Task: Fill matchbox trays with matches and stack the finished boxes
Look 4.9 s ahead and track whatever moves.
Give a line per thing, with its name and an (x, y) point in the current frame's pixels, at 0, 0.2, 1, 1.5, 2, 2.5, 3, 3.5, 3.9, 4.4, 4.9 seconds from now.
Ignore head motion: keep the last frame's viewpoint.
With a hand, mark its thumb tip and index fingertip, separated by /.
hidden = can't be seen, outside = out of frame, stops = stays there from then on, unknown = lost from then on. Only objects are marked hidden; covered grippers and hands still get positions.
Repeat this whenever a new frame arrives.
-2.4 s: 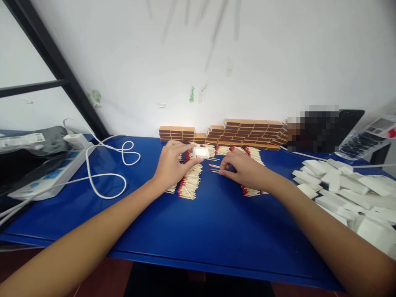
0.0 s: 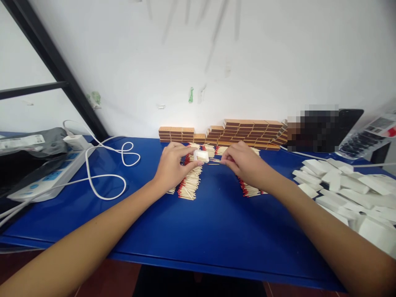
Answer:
white matchbox tray: (202, 156) (207, 161) (204, 156) (201, 154) (203, 158) (208, 160) (208, 162) (201, 151) (200, 151) (198, 151) (207, 162)
red-tipped match: hidden hidden (214, 165) (211, 165) (212, 159) (208, 159) hidden hidden hidden hidden hidden
left hand: (201, 164)/(200, 150) (206, 169)/(205, 154) (204, 162)/(202, 150) (200, 159)/(199, 149) (203, 164)/(200, 151) (211, 168)/(205, 151) (212, 169)/(207, 152) (202, 157)/(198, 145) (200, 156)/(197, 144) (200, 156)/(196, 146) (210, 168)/(206, 155)
right hand: (221, 161)/(223, 165) (218, 158)/(221, 162) (218, 156)/(219, 159) (215, 164)/(215, 166) (217, 157)/(219, 160) (212, 158)/(215, 162) (209, 158)/(214, 162) (218, 155)/(218, 157) (213, 159)/(211, 159) (217, 156)/(220, 160) (210, 161)/(213, 163)

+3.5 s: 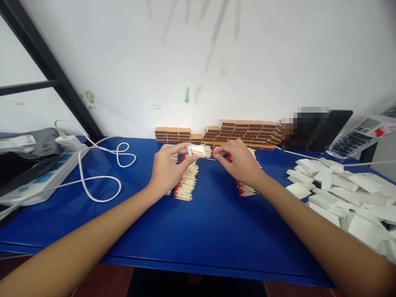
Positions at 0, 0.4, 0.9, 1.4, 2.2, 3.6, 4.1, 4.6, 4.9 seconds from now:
white matchbox tray: (197, 151) (196, 150) (194, 151) (203, 161) (205, 163) (206, 166) (206, 165) (206, 165) (202, 158)
left hand: (198, 156)/(194, 144) (196, 155)/(193, 144) (196, 156)/(192, 146) (207, 168)/(202, 155) (208, 169)/(202, 154) (208, 170)/(205, 159) (208, 170)/(205, 159) (209, 169)/(205, 160) (203, 162)/(199, 152)
right hand: (214, 154)/(214, 157) (209, 159)/(207, 159) (214, 156)/(216, 159) (206, 161)/(209, 163) (210, 162)/(212, 163) (212, 161)/(216, 164) (214, 161)/(217, 164) (210, 164)/(213, 165) (214, 156)/(216, 159)

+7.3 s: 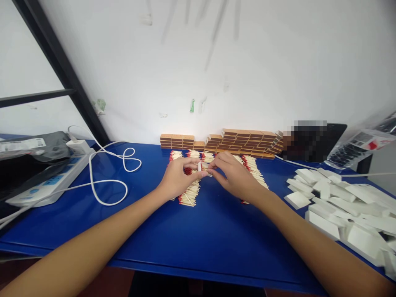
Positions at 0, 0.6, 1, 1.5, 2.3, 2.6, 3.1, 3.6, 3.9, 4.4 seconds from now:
white matchbox tray: (204, 167) (196, 157) (196, 156) (197, 159) (198, 160) (196, 156) (196, 157) (198, 163) (203, 165) (196, 159)
red-tipped match: hidden hidden hidden hidden hidden hidden (208, 167) (210, 159) (205, 163) hidden
left hand: (208, 173)/(203, 163) (198, 160)/(194, 154) (197, 159)/(193, 152) (200, 163)/(195, 155) (201, 164)/(195, 157) (199, 162)/(193, 155) (200, 162)/(194, 155) (201, 168)/(197, 158) (207, 171)/(202, 160) (197, 162)/(194, 156)
right hand: (209, 169)/(211, 172) (213, 162)/(210, 163) (210, 166)/(212, 168) (213, 165)/(215, 168) (211, 165)/(208, 163) (210, 166)/(207, 165) (209, 166)/(209, 168) (213, 159)/(213, 161) (208, 162)/(208, 164) (212, 166)/(209, 166)

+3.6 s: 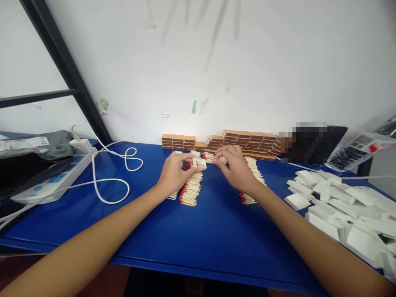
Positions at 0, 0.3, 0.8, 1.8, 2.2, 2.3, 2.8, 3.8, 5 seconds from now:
white matchbox tray: (199, 163) (204, 166) (198, 159) (198, 160) (203, 166) (205, 167) (201, 162) (206, 168) (203, 165)
red-tipped match: hidden hidden hidden (210, 169) (208, 162) (206, 164) hidden hidden hidden
red-tipped match: hidden hidden hidden hidden hidden hidden (218, 167) (209, 164) hidden
left hand: (202, 169)/(198, 159) (208, 171)/(203, 160) (198, 163)/(195, 156) (200, 164)/(196, 157) (206, 170)/(201, 160) (208, 171)/(203, 161) (204, 167)/(199, 157) (210, 173)/(204, 163) (207, 171)/(200, 160)
right hand: (214, 160)/(214, 162) (209, 163)/(209, 165) (213, 167)/(210, 167) (213, 167)/(213, 170) (211, 160)/(211, 163) (208, 163)/(208, 166) (221, 165)/(221, 164) (213, 164)/(213, 165) (221, 161)/(222, 164)

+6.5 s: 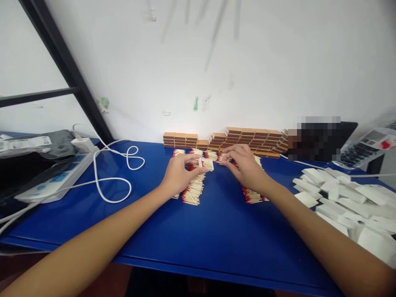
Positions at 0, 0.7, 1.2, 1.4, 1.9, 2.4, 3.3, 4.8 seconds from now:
red-tipped match: (220, 163) (212, 166) hidden hidden hidden hidden hidden hidden
red-tipped match: hidden hidden hidden (223, 165) (223, 159) (214, 163) hidden hidden
left hand: (210, 170)/(202, 158) (216, 175)/(209, 162) (215, 172)/(207, 159) (212, 168)/(203, 156) (210, 168)/(202, 157) (215, 174)/(207, 160) (212, 170)/(204, 158) (212, 170)/(204, 158)

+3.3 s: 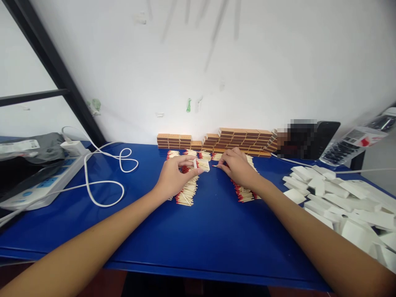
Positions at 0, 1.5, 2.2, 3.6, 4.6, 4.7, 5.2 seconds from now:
red-tipped match: hidden (216, 163) (205, 164) hidden hidden hidden hidden
right hand: (218, 164)/(220, 167) (220, 162)/(219, 164) (210, 164)/(211, 165) (220, 164)/(221, 167) (220, 160)/(216, 159) (220, 163)/(217, 160) (219, 162)/(220, 165)

